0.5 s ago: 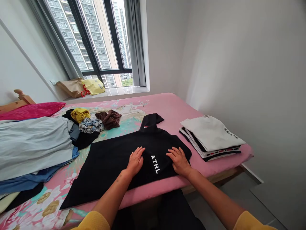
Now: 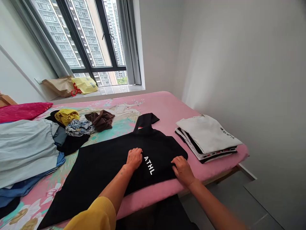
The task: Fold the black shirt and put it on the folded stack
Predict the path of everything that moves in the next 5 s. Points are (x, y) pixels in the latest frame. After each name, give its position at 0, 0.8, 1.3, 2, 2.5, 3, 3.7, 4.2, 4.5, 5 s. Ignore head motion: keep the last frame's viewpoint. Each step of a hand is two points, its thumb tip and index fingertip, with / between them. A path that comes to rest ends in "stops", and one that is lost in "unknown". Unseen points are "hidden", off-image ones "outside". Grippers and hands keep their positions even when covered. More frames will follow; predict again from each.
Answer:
black long-sleeved shirt: (123, 163) (121, 165) (109, 177) (113, 180) (114, 180) (114, 180) (114, 180) (119, 171) (121, 170) (126, 162)
left hand: (140, 154)/(143, 154) (133, 178)/(135, 166) (107, 190)/(109, 177) (71, 219)/(78, 199) (69, 219)/(66, 202) (63, 220)/(67, 199) (95, 196)/(96, 182) (96, 189)/(98, 178) (137, 168)/(143, 160) (144, 154)/(145, 153)
right hand: (175, 164)/(171, 164) (141, 173)/(139, 162) (140, 168)/(140, 156) (142, 172)/(142, 161) (142, 172)/(143, 161) (142, 172)/(143, 161) (141, 171)/(142, 159) (176, 166)/(170, 155) (175, 166)/(169, 157) (178, 163)/(176, 163)

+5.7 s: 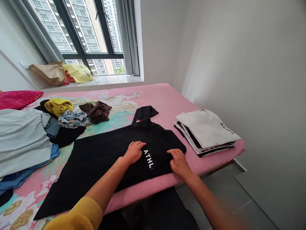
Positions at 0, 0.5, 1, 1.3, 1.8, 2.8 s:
left hand: (139, 151)/(145, 145) (138, 148)/(142, 147) (114, 167)/(115, 155) (109, 157)/(109, 148) (95, 143)/(89, 139) (83, 144)/(83, 140)
right hand: (174, 160)/(167, 153) (175, 157)/(171, 153) (147, 159)/(146, 156) (131, 149)/(128, 145) (142, 132)/(143, 128) (150, 115)/(156, 114)

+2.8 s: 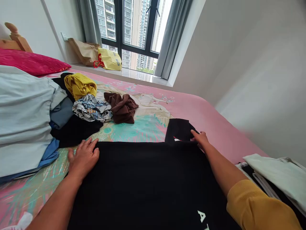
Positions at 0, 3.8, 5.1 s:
black long-sleeved shirt: (151, 185) outside outside
left hand: (97, 146)/(97, 139) outside outside

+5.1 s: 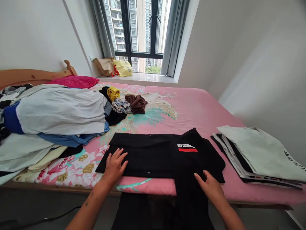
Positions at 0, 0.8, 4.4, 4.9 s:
black long-sleeved shirt: (163, 155) (163, 156) (161, 155) (153, 156)
left hand: (125, 160)/(128, 153) (120, 142)/(125, 139) (140, 148)/(137, 135) (107, 146)/(113, 140)
right hand: (196, 173)/(201, 171) (212, 166)/(204, 163) (185, 151)/(181, 144) (187, 145)/(186, 138)

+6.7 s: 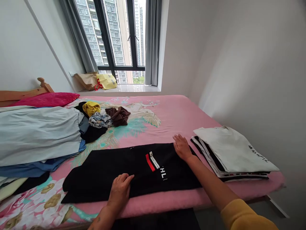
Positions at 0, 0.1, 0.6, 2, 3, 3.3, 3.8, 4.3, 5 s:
black long-sleeved shirt: (135, 171) (139, 171) (140, 173) (137, 176) (136, 174) (138, 171) stops
left hand: (128, 182)/(135, 176) (127, 184)/(135, 177) (72, 194)/(84, 177) outside/(21, 225) (28, 212)/(37, 206) (82, 153)/(82, 153) (88, 159)/(87, 158) unknown
right hand: (176, 144)/(174, 138) (171, 148)/(172, 142) (171, 154)/(173, 147) (168, 166)/(164, 167) (169, 163)/(166, 165) (166, 151)/(164, 151) (164, 152)/(165, 153) (158, 150)/(160, 153) (161, 145)/(164, 148)

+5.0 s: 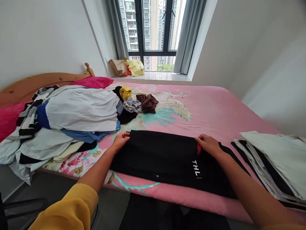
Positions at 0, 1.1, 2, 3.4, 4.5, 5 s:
left hand: (131, 139)/(130, 136) (189, 156)/(191, 148) (183, 158)/(193, 149) (190, 159)/(194, 150) (195, 161)/(196, 152) (195, 157)/(196, 147)
right hand: (195, 138)/(197, 142) (214, 146)/(207, 138) (225, 153)/(218, 146) (213, 148)/(210, 146) (209, 143)/(209, 137) (198, 153)/(193, 150)

